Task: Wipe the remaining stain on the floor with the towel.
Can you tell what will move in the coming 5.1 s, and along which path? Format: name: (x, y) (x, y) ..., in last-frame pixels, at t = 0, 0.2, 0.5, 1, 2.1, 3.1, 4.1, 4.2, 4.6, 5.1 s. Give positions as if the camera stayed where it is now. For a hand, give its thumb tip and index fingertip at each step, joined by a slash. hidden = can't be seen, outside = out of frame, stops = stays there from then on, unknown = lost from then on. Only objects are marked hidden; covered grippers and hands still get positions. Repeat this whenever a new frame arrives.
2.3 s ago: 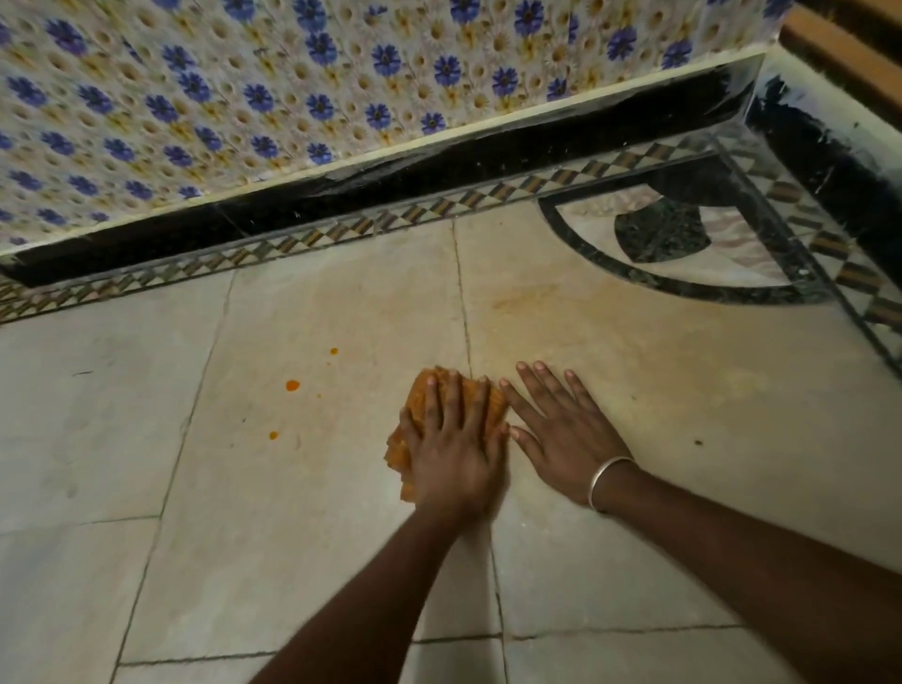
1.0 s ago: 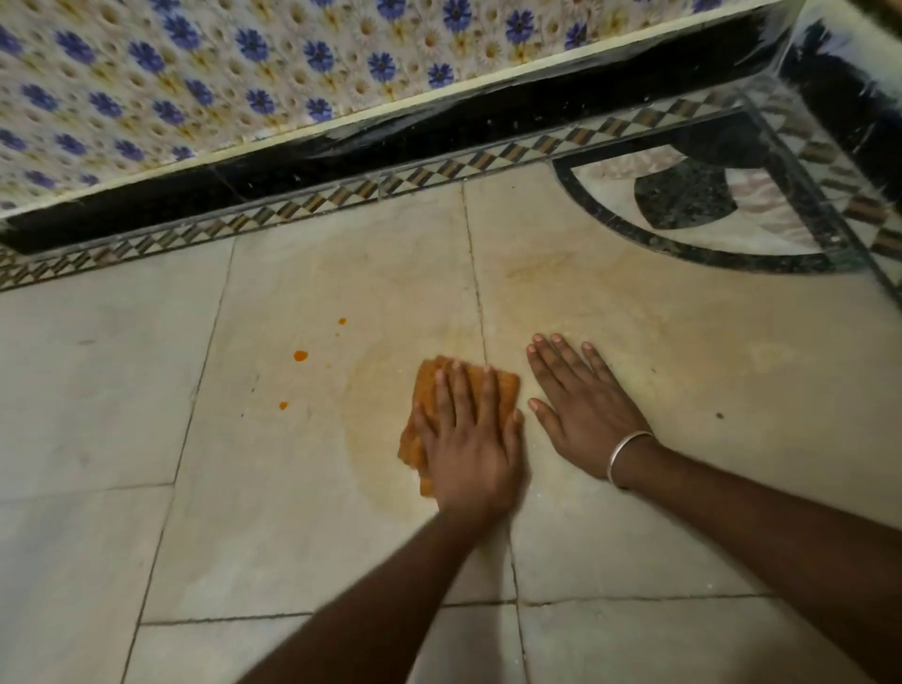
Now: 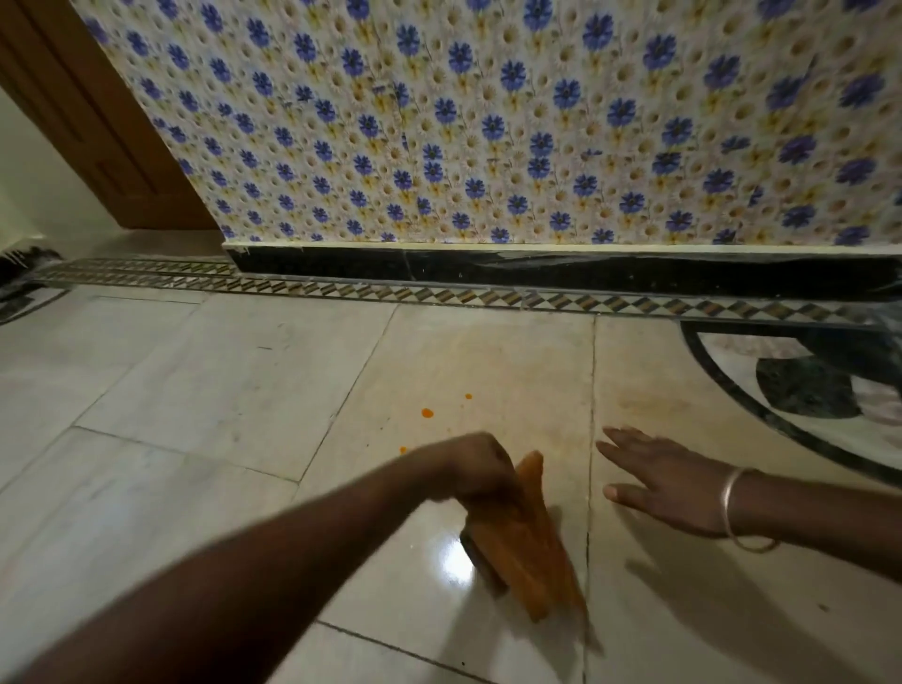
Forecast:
orange towel: (519, 536) (472, 445) (460, 421) (458, 388) (448, 411) (412, 476) (322, 431) (301, 457) (374, 453) (289, 540)
left hand: (521, 487)/(510, 490) (486, 412)/(485, 415) (451, 386)/(454, 394) (472, 386)/(470, 360) (467, 415)/(455, 379) (400, 485)/(405, 474) (352, 422)/(341, 396) (334, 448)/(315, 421) (411, 459)/(398, 421) (347, 519)/(301, 495)
right hand: (604, 486)/(594, 433) (543, 428)/(544, 386) (496, 415)/(511, 385) (493, 431)/(520, 400) (498, 435)/(520, 407) (457, 463)/(472, 427) (421, 467)/(438, 431) (422, 467)/(439, 431) (425, 461)/(442, 435) (423, 473)/(440, 443)

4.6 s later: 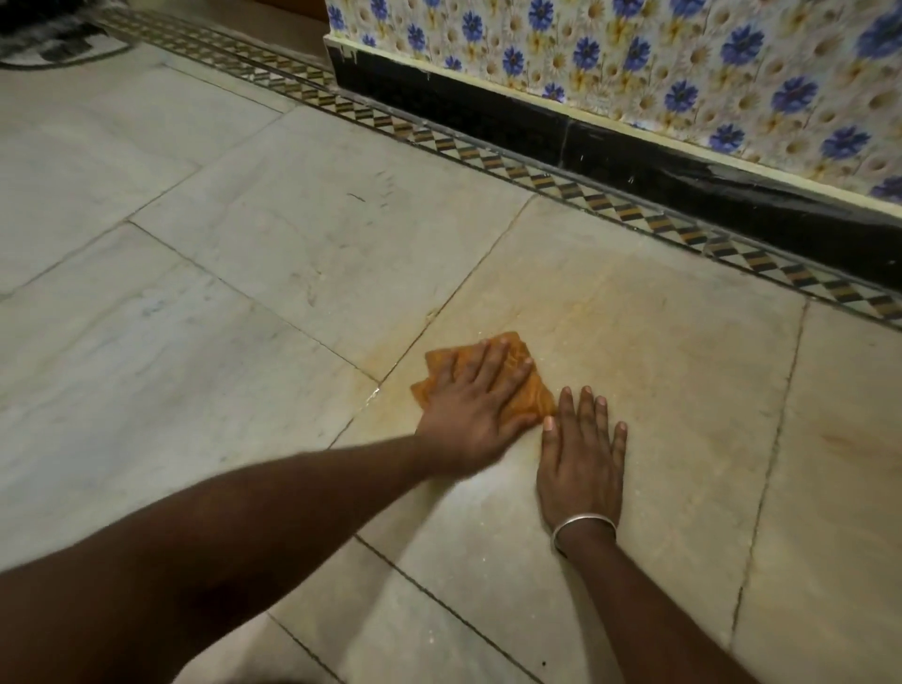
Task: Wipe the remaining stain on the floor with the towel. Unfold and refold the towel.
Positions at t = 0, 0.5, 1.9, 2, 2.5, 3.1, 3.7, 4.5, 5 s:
orange towel: (483, 385) (371, 462) (781, 240) (876, 179) outside outside outside outside outside
left hand: (532, 412)/(522, 356) (446, 463)/(389, 408) (746, 86)/(803, 134) (815, 16)/(829, 79) outside outside outside outside outside
right hand: (554, 423)/(572, 392) (545, 435)/(565, 400) outside/(852, 141) outside unknown

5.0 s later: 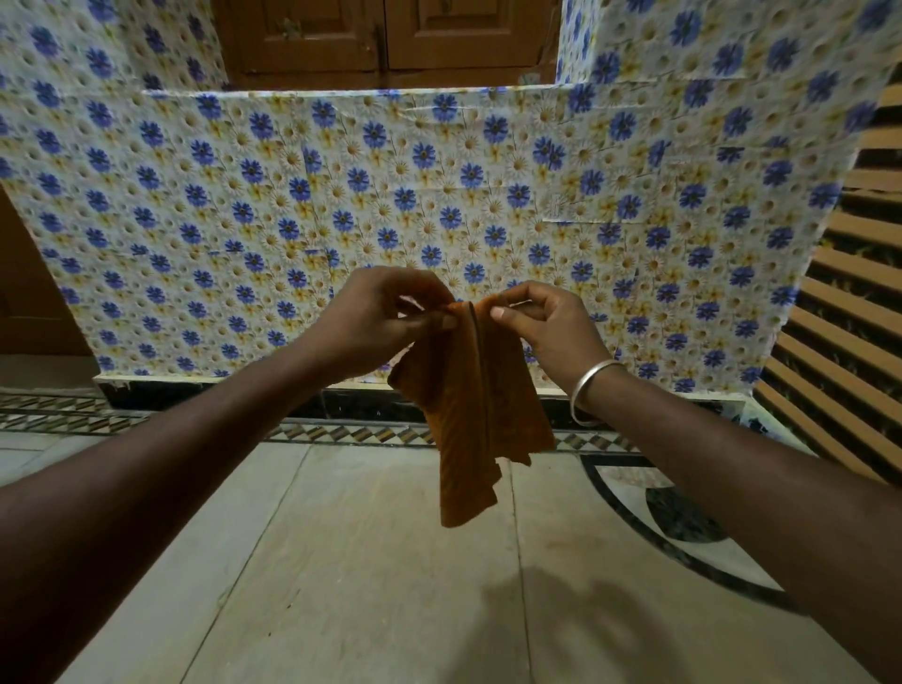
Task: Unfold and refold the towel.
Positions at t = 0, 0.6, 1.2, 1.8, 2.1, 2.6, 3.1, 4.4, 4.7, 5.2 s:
orange towel: (471, 403) (479, 405) (484, 403) (501, 384) (482, 408) (463, 407) (463, 392) (488, 407) (485, 405) (488, 360)
left hand: (446, 318)/(454, 311) (481, 297)/(482, 294) (424, 336)/(421, 322) (471, 354)/(480, 342) (459, 326)/(468, 331) (454, 370)/(445, 311) (448, 371)/(459, 319) (466, 377)/(456, 347) (474, 389)/(476, 371) (472, 359)/(468, 314)
right hand: (497, 311)/(494, 306) (494, 287)/(485, 301) (516, 299)/(517, 295) (557, 270)/(545, 279) (531, 317)/(496, 357) (484, 384)/(482, 345) (482, 372)/(486, 331) (499, 355)/(507, 383) (510, 386)/(507, 371) (502, 362)/(506, 330)

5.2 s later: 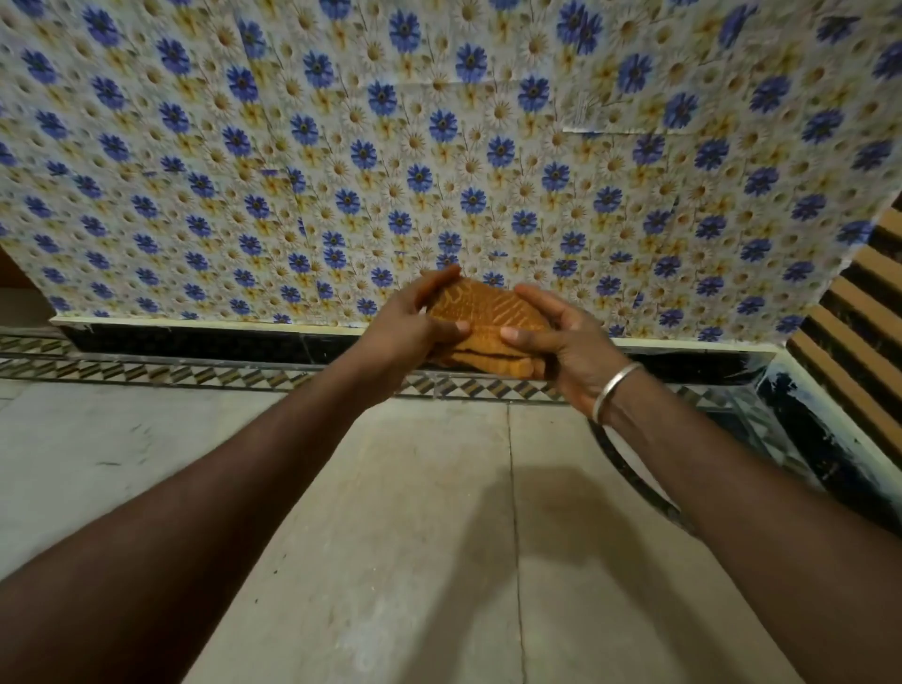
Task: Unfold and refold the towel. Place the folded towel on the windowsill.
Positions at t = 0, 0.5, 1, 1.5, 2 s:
orange towel: (486, 329) outside hidden outside outside
left hand: (466, 329)/(462, 267) outside unknown
right hand: (504, 335)/(511, 288) outside unknown

